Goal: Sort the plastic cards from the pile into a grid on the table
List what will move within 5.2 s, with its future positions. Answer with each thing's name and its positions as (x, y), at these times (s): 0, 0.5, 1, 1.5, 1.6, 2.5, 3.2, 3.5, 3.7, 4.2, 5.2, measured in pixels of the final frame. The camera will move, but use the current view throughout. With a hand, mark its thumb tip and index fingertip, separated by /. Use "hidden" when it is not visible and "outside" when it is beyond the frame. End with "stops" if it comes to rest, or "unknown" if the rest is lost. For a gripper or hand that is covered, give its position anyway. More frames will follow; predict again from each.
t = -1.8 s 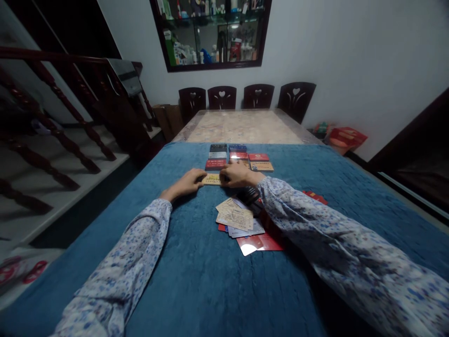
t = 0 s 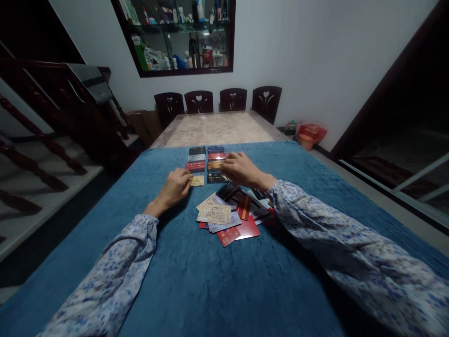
left hand: (190, 180)/(194, 180) (204, 185)/(207, 184) (220, 188)/(220, 187) (230, 195)/(224, 196) (231, 196)/(224, 196) (229, 197)/(225, 198) (227, 199)/(224, 202) (225, 198)/(223, 203) (223, 194)/(223, 201) (216, 187)/(221, 188) (214, 192)/(222, 179)
right hand: (221, 172)/(222, 174) (234, 177)/(235, 181) (235, 180)/(233, 181) (234, 190)/(226, 187) (234, 191)/(226, 188) (238, 194)/(231, 189) (239, 196)/(231, 192) (239, 195)/(233, 194) (237, 190)/(236, 193) (238, 182)/(231, 182) (238, 189)/(228, 178)

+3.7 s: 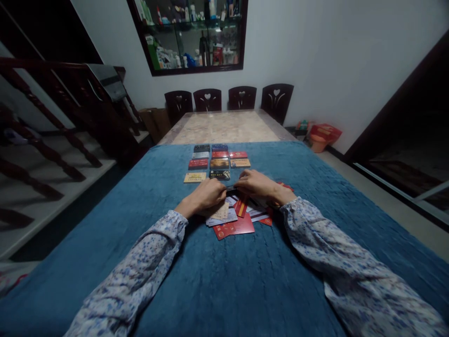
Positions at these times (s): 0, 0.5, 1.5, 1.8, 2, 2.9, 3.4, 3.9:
black card with white text: (231, 190) (230, 184) (229, 183) (229, 181) (230, 180) (225, 173) (213, 159) (204, 148)
left hand: (223, 191)/(222, 197) (217, 184)/(222, 185) (215, 189)/(224, 177) (215, 189)/(224, 175) (215, 189)/(223, 174) (213, 179)/(219, 166) (201, 167)/(207, 155) (196, 155)/(202, 147)
right hand: (238, 188)/(236, 191) (239, 180)/(232, 180) (239, 187)/(230, 175) (239, 186)/(230, 174) (239, 185)/(231, 172) (235, 178)/(229, 165) (222, 166)/(218, 156) (214, 153)/(211, 148)

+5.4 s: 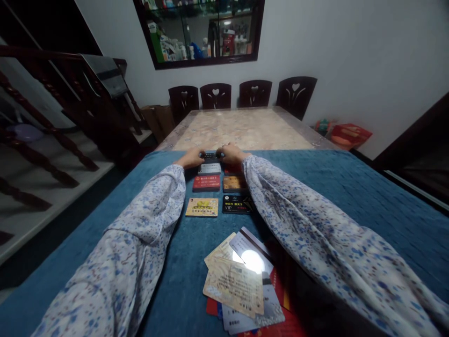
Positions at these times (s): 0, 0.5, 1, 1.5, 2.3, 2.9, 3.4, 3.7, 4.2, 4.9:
left hand: (202, 162)/(206, 158) (202, 162)/(206, 156) (201, 161)/(205, 155) (199, 157)/(202, 157) (215, 175)/(219, 179) (225, 198)/(230, 200) (229, 225)/(234, 227) (228, 246)/(232, 241) (223, 264)/(227, 259) (220, 292)/(231, 276)
right hand: (220, 159)/(216, 155) (223, 160)/(216, 155) (222, 160)/(216, 153) (222, 156)/(217, 154) (231, 174)/(230, 175) (246, 197)/(244, 199) (258, 228)/(254, 228) (255, 241)/(255, 241) (252, 266)/(252, 261) (244, 295)/(242, 270)

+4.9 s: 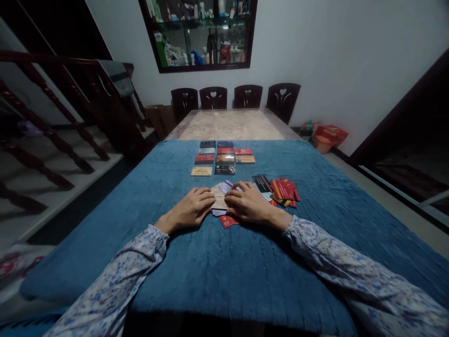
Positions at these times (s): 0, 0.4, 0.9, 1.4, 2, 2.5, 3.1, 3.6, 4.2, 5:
yellow card with beige back: (220, 202) (219, 203) (218, 199) (219, 198) (220, 195) (219, 193) (217, 186) (205, 174) (200, 168) (199, 168)
left hand: (211, 207)/(218, 203) (212, 209)/(216, 208) (208, 204)/(214, 205) (205, 200)/(215, 193) (206, 201)/(215, 191) (207, 198)/(215, 187) (206, 193)/(213, 179) (198, 185)/(203, 169) (192, 176)/(199, 167) (193, 177)/(199, 171)
right hand: (225, 212)/(225, 203) (226, 209)/(225, 205) (228, 201)/(228, 203) (231, 195)/(225, 193) (230, 198)/(222, 191) (229, 197)/(222, 186) (227, 189)/(221, 180) (217, 181)/(213, 169) (211, 177)/(211, 169) (212, 176)/(212, 175)

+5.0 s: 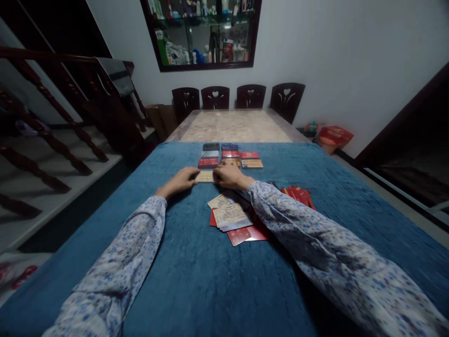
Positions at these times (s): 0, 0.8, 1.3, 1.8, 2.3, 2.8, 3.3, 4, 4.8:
left hand: (196, 182)/(202, 176) (195, 182)/(201, 177) (197, 180)/(201, 178) (199, 179)/(203, 180) (202, 176)/(207, 175) (218, 178)/(226, 179) (252, 187)/(260, 187) (289, 205)/(291, 202) (283, 210)/(278, 205)
right hand: (216, 182)/(216, 180) (215, 180)/(215, 180) (215, 180)/(215, 178) (214, 178)/(215, 174) (234, 173)/(235, 176) (265, 180)/(264, 183) (295, 187)/(289, 188) (302, 198)/(289, 191) (293, 201)/(286, 199)

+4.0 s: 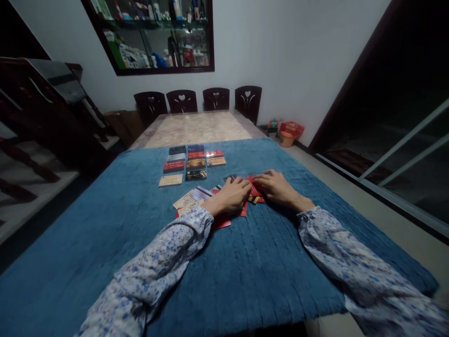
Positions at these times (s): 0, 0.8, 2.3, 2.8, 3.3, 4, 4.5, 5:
red card: (255, 184) (246, 186) (240, 187) (239, 184) (237, 178) (227, 178) (223, 183) (221, 185)
left hand: (248, 195)/(251, 192) (244, 200)/(241, 197) (224, 186)/(230, 189) (222, 186)/(229, 187) (222, 182)/(227, 182) (221, 177)/(224, 178) (212, 184)/(215, 185) (210, 188)/(214, 185)
right hand: (260, 187)/(250, 183) (252, 191)/(248, 190) (248, 187)/(246, 188) (247, 185)/(246, 186) (244, 175)/(241, 175) (226, 173)/(224, 174) (232, 180)/(227, 180) (232, 181)/(227, 181)

